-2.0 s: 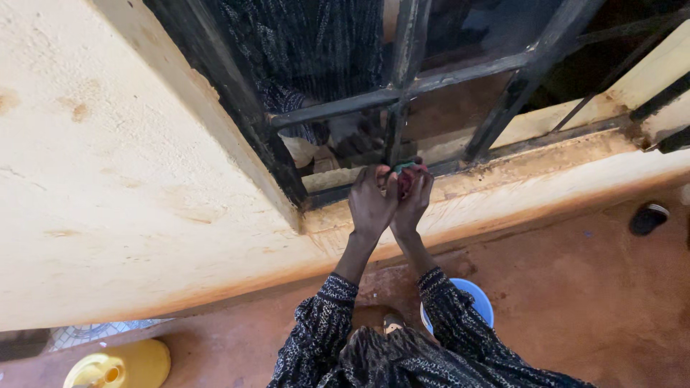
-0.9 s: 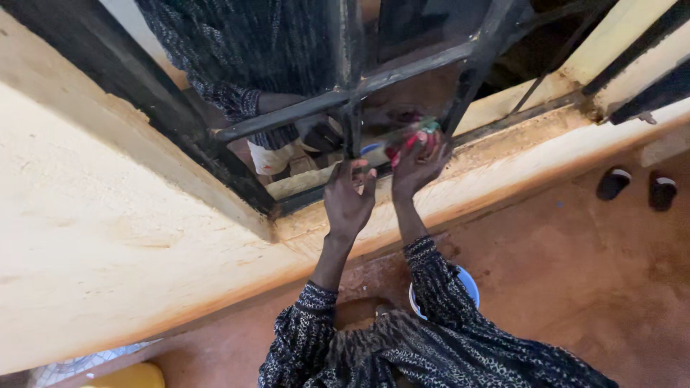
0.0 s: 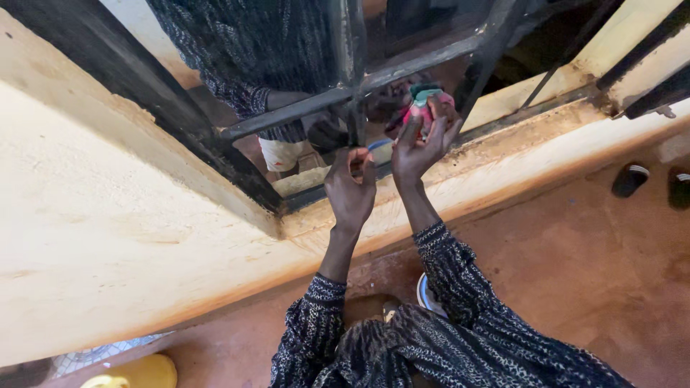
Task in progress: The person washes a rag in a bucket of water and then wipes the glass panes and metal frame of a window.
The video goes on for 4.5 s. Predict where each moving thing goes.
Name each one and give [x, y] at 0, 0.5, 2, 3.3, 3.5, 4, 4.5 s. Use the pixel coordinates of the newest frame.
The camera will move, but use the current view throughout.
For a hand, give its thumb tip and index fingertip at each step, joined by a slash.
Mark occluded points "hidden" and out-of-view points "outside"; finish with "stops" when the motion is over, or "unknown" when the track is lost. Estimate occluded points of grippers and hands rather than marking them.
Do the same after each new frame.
pink and green rag: [427, 108] [390, 150] [443, 104] [412, 125] [418, 101] [391, 104] [426, 52]
left hand: [370, 157]/[363, 152] [370, 160]/[365, 156] [404, 165]/[400, 160] [363, 183]/[358, 181] [366, 186]/[362, 182] [373, 183]/[368, 179] [372, 102]/[363, 78]
right hand: [409, 112]/[421, 99] [377, 158]/[387, 145] [443, 97]/[460, 90] [408, 116]/[423, 111] [421, 103]/[440, 95] [383, 116]/[396, 103] [400, 80]/[419, 38]

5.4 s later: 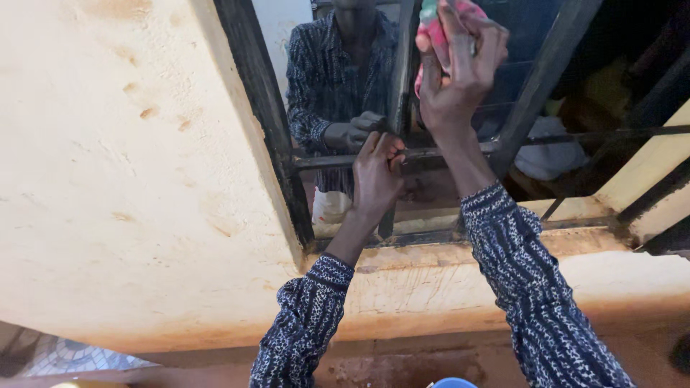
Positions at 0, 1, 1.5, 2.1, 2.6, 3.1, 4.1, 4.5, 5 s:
pink and green rag: [442, 30] [347, 12] [307, 46] [324, 129] [292, 21] [342, 133] [431, 18] [457, 12] [482, 46]
left hand: [397, 158]/[397, 148] [333, 157]/[328, 156] [305, 157]/[308, 159] [284, 162]/[294, 169] [301, 171]/[304, 176] [310, 171]/[311, 175] [388, 147]/[384, 124] [387, 144]/[387, 120] [390, 143]/[390, 119]
right hand: [414, 61]/[430, 30] [329, 50]/[329, 20] [291, 70]/[285, 47] [321, 154]/[310, 136] [303, 41]/[295, 24] [331, 133]/[338, 115] [417, 34]/[423, 11] [444, 36]/[456, 9] [474, 62]/[478, 38]

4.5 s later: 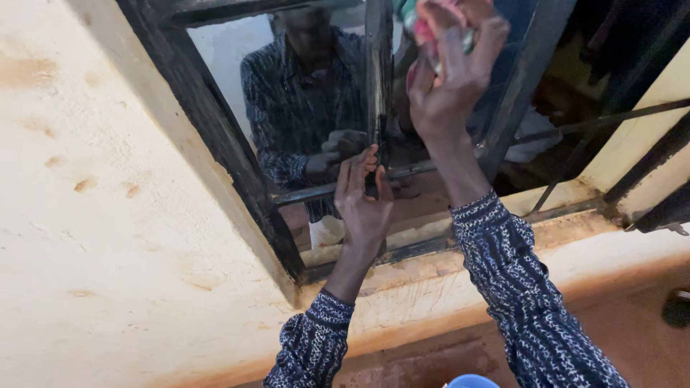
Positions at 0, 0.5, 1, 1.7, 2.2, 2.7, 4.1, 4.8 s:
pink and green rag: [437, 22] [466, 53] [450, 95] [509, 34] [440, 125] [420, 45] [374, 162] [278, 188]
left hand: [377, 170]/[373, 145] [380, 169]/[376, 144] [376, 166]/[373, 143] [374, 169]/[372, 146] [373, 169]/[370, 146] [381, 171]/[377, 146] [336, 203]/[322, 190] [258, 237]/[271, 229]
right hand: [426, 50]/[434, 18] [460, 72]/[460, 45] [437, 99]/[449, 76] [490, 47]/[519, 13] [430, 128]/[436, 111] [406, 57]/[407, 28] [364, 185]/[354, 166] [278, 215]/[263, 202]

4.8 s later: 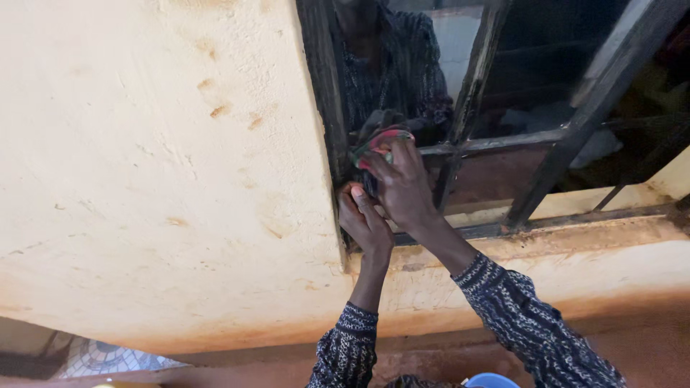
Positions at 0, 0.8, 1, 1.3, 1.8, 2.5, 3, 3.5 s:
pink and green rag: [383, 145] [383, 129] [395, 100] [378, 31] [414, 43] [529, 107] [592, 77] outside
left hand: [356, 188]/[363, 186] [377, 184]/[377, 187] [379, 177]/[376, 180] [379, 181]/[376, 182] [387, 174]/[382, 176] [505, 159]/[493, 145] [527, 170]/[515, 158] [646, 11]/outside
right hand: [376, 171]/[368, 156] [375, 147]/[372, 124] [380, 107]/[381, 89] [365, 53]/[368, 33] [397, 74]/[405, 55] [513, 116]/[526, 91] [568, 97]/[604, 66] outside

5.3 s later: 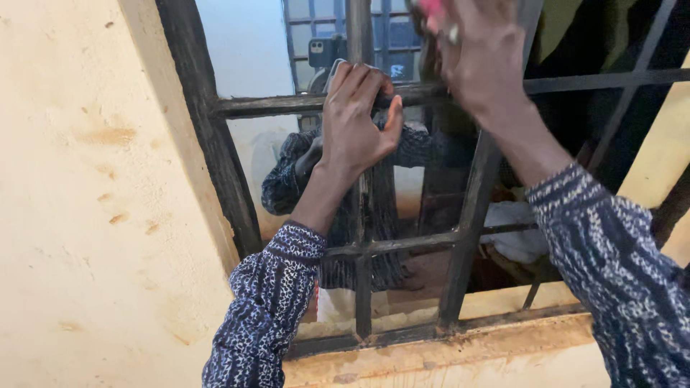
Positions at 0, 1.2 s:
pink and green rag: [433, 15] outside
left hand: [392, 99]/[383, 94] outside
right hand: [452, 35]/[447, 10] outside

